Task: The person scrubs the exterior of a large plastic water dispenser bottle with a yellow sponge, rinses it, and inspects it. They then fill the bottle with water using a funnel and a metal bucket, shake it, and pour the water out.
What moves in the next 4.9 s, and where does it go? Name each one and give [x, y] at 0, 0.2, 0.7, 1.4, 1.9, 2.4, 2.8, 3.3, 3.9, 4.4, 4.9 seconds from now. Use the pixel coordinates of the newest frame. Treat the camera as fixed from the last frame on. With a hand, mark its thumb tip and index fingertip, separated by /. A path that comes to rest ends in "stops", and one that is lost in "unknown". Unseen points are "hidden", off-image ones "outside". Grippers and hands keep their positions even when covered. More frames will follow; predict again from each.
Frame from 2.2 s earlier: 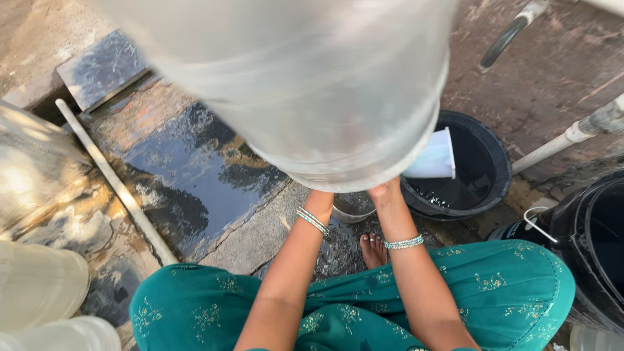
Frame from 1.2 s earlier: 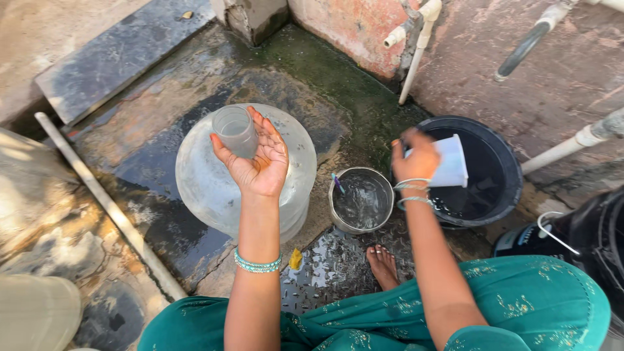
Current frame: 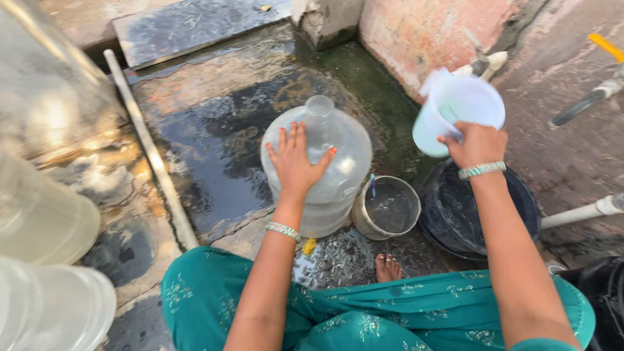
large clear plastic water bottle: [317, 171] [317, 171] [317, 171] [317, 171] [317, 171] [317, 171] [317, 171] [317, 171] [317, 171] [319, 153] [315, 144]
white plastic mug with green-stained bottom: [458, 113] [407, 68] [349, 55] [346, 54] [355, 43] [402, 43] [380, 43] [343, 43] [356, 70] [486, 207] [486, 207]
left hand: [334, 152]/[298, 124] [337, 151]/[302, 122] [338, 149]/[305, 122] [339, 150]/[307, 124] [341, 156]/[309, 129] [339, 155]/[306, 131] [333, 153]/[305, 132] [327, 152]/[301, 130] [273, 172]/[267, 164] [277, 198]/[277, 194] [266, 197]/[276, 199]
right hand: [439, 141]/[453, 135] [396, 108]/[403, 106] [362, 93]/[357, 91] [362, 93]/[358, 91] [370, 87]/[363, 86] [409, 86]/[405, 91] [393, 90]/[387, 89] [364, 87]/[362, 83] [383, 104]/[382, 106] [451, 167]/[465, 147] [327, 106]/[343, 90]

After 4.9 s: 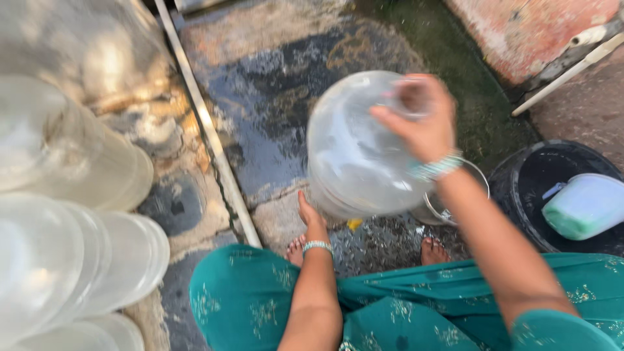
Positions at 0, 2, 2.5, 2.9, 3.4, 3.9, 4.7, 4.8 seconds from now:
large clear plastic water bottle: [366, 146] outside [578, 108] [561, 125] [600, 90] [612, 120] [577, 118] [570, 121]
left hand: [298, 189]/[307, 191] outside [377, 165]/[370, 139] [429, 188]/[432, 173] [473, 169]/[475, 151] [450, 192]/[451, 173] [451, 200]/[448, 179] [452, 202]/[448, 180]
right hand: [384, 104]/[405, 86] [454, 188]/[448, 168] [446, 197]/[439, 177] [488, 215]/[484, 194] [501, 171]/[494, 150] [489, 207]/[483, 188] [494, 201]/[487, 182] [494, 202]/[487, 183]

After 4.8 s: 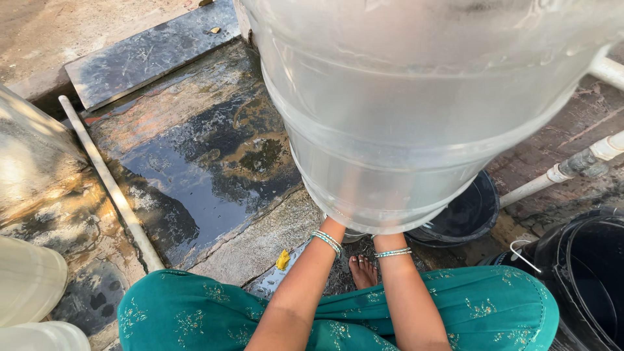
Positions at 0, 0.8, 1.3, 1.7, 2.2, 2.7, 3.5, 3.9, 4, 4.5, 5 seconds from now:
large clear plastic water bottle: [409, 98] [399, 35] [375, 25] outside [321, 75] [288, 70] [267, 82] [262, 39] [255, 9] outside outside
left hand: [370, 186]/[363, 169] [374, 158]/[359, 141] [363, 149]/[359, 135] [287, 112]/[314, 102] [298, 182]/[309, 170] [287, 183]/[301, 169] [283, 183]/[293, 173] [273, 171]/[286, 159] [273, 173]/[287, 160] [276, 178]/[287, 167] [276, 186]/[289, 173]
right hand: [386, 173]/[380, 160] [364, 150]/[353, 141] [349, 183]/[360, 154] [321, 98]/[323, 78] [291, 150]/[303, 135] [277, 178]/[292, 159] [275, 175]/[289, 170] [263, 134]/[277, 115] [264, 131]/[277, 111] [270, 115]/[288, 103] [275, 116]/[287, 103]

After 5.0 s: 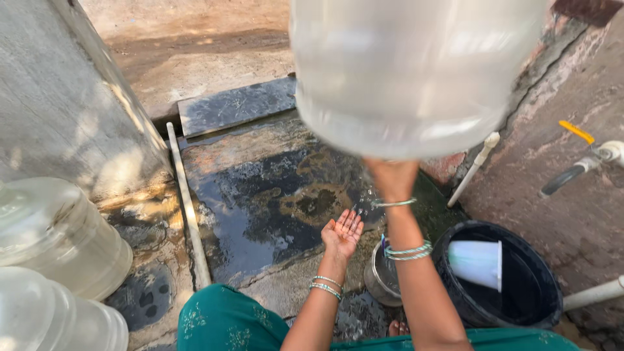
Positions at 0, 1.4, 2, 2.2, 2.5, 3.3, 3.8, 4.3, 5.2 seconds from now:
large clear plastic water bottle: [409, 63] [366, 109] [338, 145] [338, 183] [344, 143] [299, 109] [483, 146] [311, 113] [270, 116]
left hand: [333, 223]/[348, 214] [315, 215]/[329, 205] [323, 231]/[337, 225] [323, 239]/[333, 236] [326, 228]/[334, 225] [242, 148]/[259, 130] [296, 138]/[296, 109] [257, 159]/[277, 140] [269, 156]/[291, 140]
right hand: [364, 157]/[376, 149] [331, 208]/[346, 192] [329, 216]/[332, 220] [331, 222]/[331, 228] [333, 215]/[339, 216] [368, 210]/[378, 187] [387, 218]/[400, 196] [376, 220]/[386, 195] [378, 206]/[392, 182]

